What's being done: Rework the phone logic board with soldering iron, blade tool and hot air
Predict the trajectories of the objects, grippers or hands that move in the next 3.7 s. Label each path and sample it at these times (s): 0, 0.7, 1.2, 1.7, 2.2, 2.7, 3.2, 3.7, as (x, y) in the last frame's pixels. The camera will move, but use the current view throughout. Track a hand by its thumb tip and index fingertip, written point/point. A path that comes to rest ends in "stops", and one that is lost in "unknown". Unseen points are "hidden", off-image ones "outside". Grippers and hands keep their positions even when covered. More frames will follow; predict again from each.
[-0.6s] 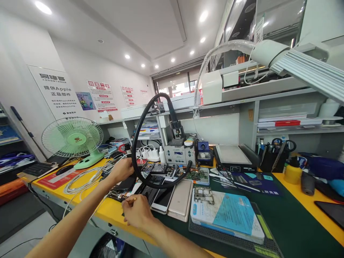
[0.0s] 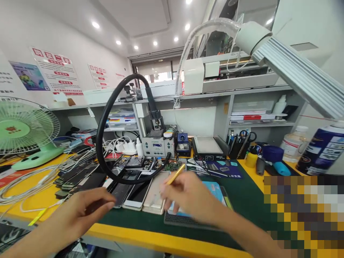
gold-handled blade knife: (174, 176) (205, 164) (209, 166) (210, 167) (211, 167) (217, 166) (216, 172) (219, 185)
left hand: (114, 204)/(113, 209) (189, 181)/(186, 187) (190, 176)/(190, 182) (177, 190)/(181, 171) (178, 191)/(186, 174) (186, 195)/(193, 177) (186, 195)/(192, 176) (187, 194)/(191, 174)
right hand: (160, 191)/(159, 198) (196, 165)/(194, 173) (198, 165)/(196, 173) (198, 167)/(203, 176) (197, 168)/(202, 176) (203, 167)/(205, 178) (201, 177)/(205, 183) (204, 188)/(204, 190)

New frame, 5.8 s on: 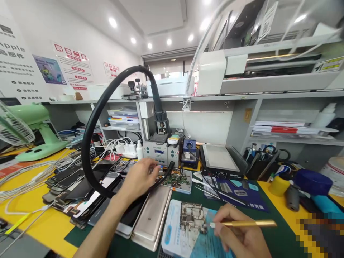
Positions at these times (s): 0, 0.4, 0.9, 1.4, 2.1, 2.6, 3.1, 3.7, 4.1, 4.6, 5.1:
gold-handled blade knife: hidden (262, 240) (259, 235) (265, 246) (262, 241) (259, 233) (256, 228) (257, 230) (264, 235) (288, 192) (262, 199)
hot air gun with black hose: (157, 105) (157, 105) (157, 105) (157, 105) (156, 101) (156, 102) (154, 98) (151, 92) (143, 85) (142, 113) (172, 147)
left hand: (158, 166)/(157, 165) (149, 153)/(147, 145) unknown

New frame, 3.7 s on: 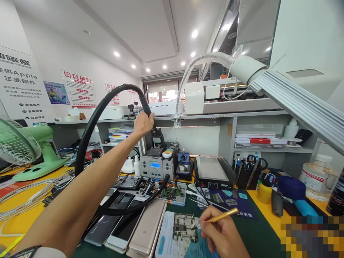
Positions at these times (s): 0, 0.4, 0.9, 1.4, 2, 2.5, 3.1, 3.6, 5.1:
gold-handled blade knife: (219, 217) (221, 217) (239, 186) (239, 202) (226, 199) (212, 202) stops
hot air gun with black hose: (148, 113) (141, 108) (140, 133) (169, 162) (168, 166) (163, 166) (164, 167) (170, 172) (170, 174)
metal tweezers: hidden hidden hidden hidden hidden (216, 211) (224, 193) (226, 196) (224, 193)
left hand: (154, 115)/(149, 113) (147, 107)/(144, 106) (147, 132)/(149, 133) (174, 158)/(176, 156) (167, 161)/(176, 165) (162, 159)/(172, 164) (164, 161)/(173, 166) (171, 167)/(180, 173) (169, 169)/(183, 179)
right hand: (196, 217)/(201, 228) (197, 217)/(202, 227) (221, 195)/(223, 198) (240, 215)/(246, 220) (236, 204)/(237, 201) (219, 213)/(223, 214) (225, 180)/(229, 187) (221, 203)/(232, 213) (220, 200)/(231, 211)

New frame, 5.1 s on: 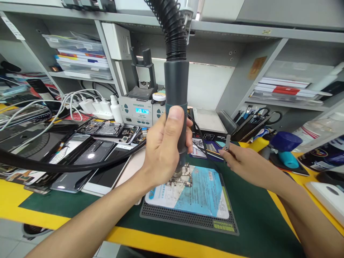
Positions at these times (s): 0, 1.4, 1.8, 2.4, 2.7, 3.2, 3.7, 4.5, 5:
left hand: (174, 104)/(195, 126) (176, 106)/(190, 128) (170, 106)/(190, 127) (172, 107)/(190, 131) (174, 107)/(193, 129) (175, 106)/(193, 129) (174, 108)/(192, 129) stops

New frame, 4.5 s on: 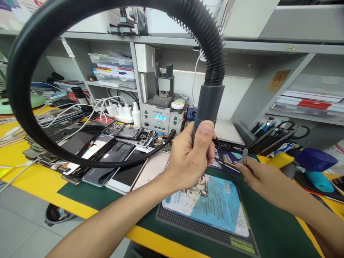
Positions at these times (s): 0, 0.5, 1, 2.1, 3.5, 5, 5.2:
hot air gun with black hose: (205, 128) (203, 125) (203, 126) (203, 123) (198, 118) stops
left hand: (207, 122)/(215, 140) (204, 121)/(214, 139) (205, 121)/(216, 140) (200, 115)/(215, 138) (200, 111)/(214, 136) (207, 110)/(208, 145) (206, 111)/(208, 143)

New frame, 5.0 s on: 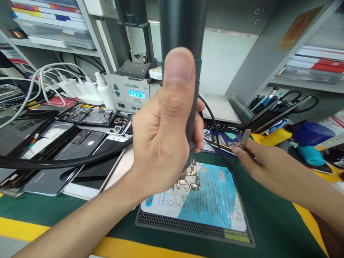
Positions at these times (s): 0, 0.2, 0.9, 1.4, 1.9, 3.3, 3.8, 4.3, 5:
metal tweezers: (243, 142) (244, 142) (244, 142) (244, 142) (243, 142) (254, 141) (262, 171) (242, 184) (239, 185)
right hand: (234, 149)/(247, 160) (234, 150)/(247, 160) (234, 150)/(247, 160) (235, 150)/(247, 160) (234, 150)/(247, 160) (242, 145)/(252, 157) (235, 175)/(232, 173) (216, 186)/(210, 182) (213, 185)/(207, 185)

